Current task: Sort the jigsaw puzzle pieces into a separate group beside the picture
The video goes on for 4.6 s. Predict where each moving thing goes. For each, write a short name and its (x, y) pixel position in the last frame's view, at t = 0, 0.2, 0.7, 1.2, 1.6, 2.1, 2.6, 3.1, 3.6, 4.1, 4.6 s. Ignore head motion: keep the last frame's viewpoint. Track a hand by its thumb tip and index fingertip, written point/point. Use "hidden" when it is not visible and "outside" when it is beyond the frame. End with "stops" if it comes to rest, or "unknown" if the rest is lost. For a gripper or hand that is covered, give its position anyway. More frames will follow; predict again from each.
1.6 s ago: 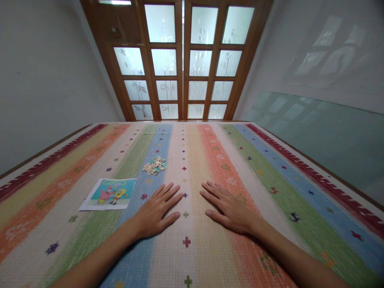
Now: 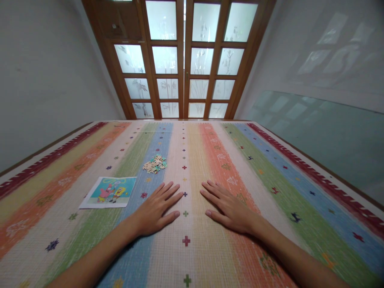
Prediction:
pile of jigsaw pieces: (155, 165) (155, 165) (155, 165) (155, 165) (155, 165) (155, 165) (158, 163) (160, 162) (165, 167) (183, 185) (198, 206)
left hand: (177, 215)/(185, 194) (177, 216)/(185, 194) (178, 215)/(185, 194) (178, 215)/(185, 194) (178, 215)/(184, 192) (171, 188)/(169, 168) (167, 161)/(153, 154) (170, 161)/(163, 154) (172, 168)/(169, 161) (189, 188)/(188, 177) (204, 213)/(205, 195)

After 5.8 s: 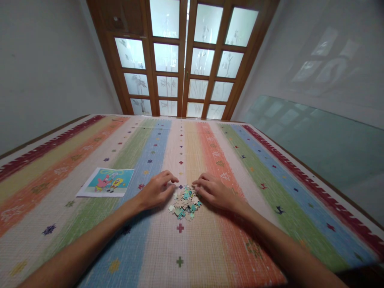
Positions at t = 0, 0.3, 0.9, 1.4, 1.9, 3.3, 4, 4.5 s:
pale green jigsaw piece: hidden (175, 192) (169, 183) (161, 165) hidden (157, 160) stops
light turquoise jigsaw piece: hidden hidden hidden hidden hidden (157, 175) (155, 166) (155, 165)
left hand: (175, 186)/(178, 186) (170, 196)/(177, 193) (167, 185)/(164, 187) (160, 168)/(161, 167) (158, 169)/(160, 165) (156, 177)/(157, 175) (154, 169)/(156, 162) (157, 167)/(161, 158)
right hand: (197, 189)/(192, 188) (198, 194)/(192, 192) (202, 191)/(198, 196) (199, 191)/(196, 195) (198, 191)/(196, 196) (198, 195)/(197, 199) stops

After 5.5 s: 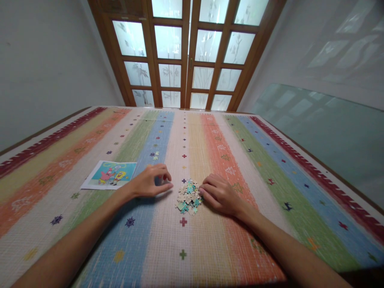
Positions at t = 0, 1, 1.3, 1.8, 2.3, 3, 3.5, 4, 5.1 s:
pale green jigsaw piece: hidden (164, 164) (163, 156) (163, 154) stops
cream and green jigsaw piece: hidden hidden hidden hidden hidden hidden hidden (182, 190) (162, 160)
left hand: (172, 185)/(168, 185) (164, 167)/(164, 164) (162, 157)/(162, 154) (164, 163)/(165, 156) (158, 159)/(158, 148) (178, 195)/(182, 194) (181, 189)/(187, 187) (182, 195)/(180, 194) (160, 165)/(165, 161)

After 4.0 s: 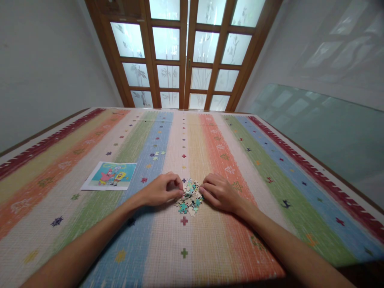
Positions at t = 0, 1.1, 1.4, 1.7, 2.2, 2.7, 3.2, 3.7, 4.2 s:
cream and green jigsaw piece: (182, 190) (162, 160) stops
pale blue jigsaw piece: hidden hidden hidden (185, 183) (162, 162) (148, 157) (149, 156) hidden hidden
left hand: (183, 194)/(181, 193) (161, 166)/(165, 161) (163, 166)/(167, 162) (184, 187)/(187, 183) (161, 161)/(160, 164) (146, 160)/(150, 161) (148, 159)/(152, 160) (155, 162)/(159, 160) (164, 168)/(167, 167)

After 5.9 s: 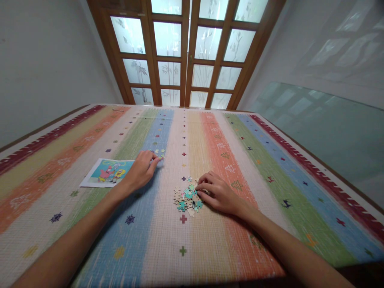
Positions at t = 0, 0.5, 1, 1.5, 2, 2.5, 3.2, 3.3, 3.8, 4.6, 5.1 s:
pale turquoise jigsaw piece: (161, 158) (145, 157) stops
green and yellow jigsaw piece: hidden hidden hidden hidden (187, 186) (177, 173) (140, 151) (147, 157) (147, 166) stops
left hand: (158, 159)/(158, 164) (146, 156)/(142, 160) (145, 158)/(145, 157) (188, 188)/(194, 182) (188, 188)/(188, 191) (176, 173)/(172, 176) (138, 153)/(140, 151) (144, 159)/(146, 158) (142, 166)/(144, 167) (189, 188)/(192, 189) (186, 184)/(186, 187)
right hand: (200, 192)/(196, 195) (200, 192)/(196, 195) (200, 192)/(197, 195) (201, 191)/(201, 193) (201, 189)/(202, 192) (204, 182)/(205, 186) (203, 185)/(205, 188) (204, 186)/(204, 189) (206, 192)/(206, 194) (200, 188)/(201, 194) (201, 192)/(196, 194)

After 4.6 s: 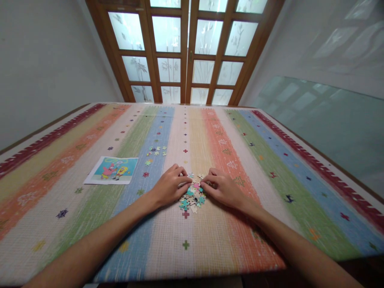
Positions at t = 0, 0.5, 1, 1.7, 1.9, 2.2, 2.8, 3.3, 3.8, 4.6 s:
teal jigsaw piece: hidden hidden (190, 193) (189, 187) (187, 185) (161, 161) (156, 161) (156, 160) (157, 160) hidden
dark teal jigsaw piece: hidden hidden hidden hidden hidden hidden hidden hidden (187, 184) (170, 162)
left hand: (191, 184)/(194, 185) (188, 180)/(188, 183) (192, 196)/(192, 196) (186, 186)/(187, 188) (184, 183)/(185, 185) (159, 160)/(158, 164) (156, 161)/(154, 165) (156, 159)/(156, 162) (186, 188)/(188, 184) (168, 164)/(170, 162)
right hand: (202, 184)/(203, 190) (203, 188)/(198, 190) (201, 194)/(198, 197) (202, 194)/(201, 196) (202, 193)/(201, 197) (202, 193)/(201, 197) (203, 192)/(202, 197) (200, 195)/(195, 194) (201, 194)/(197, 195) (201, 193)/(199, 196)

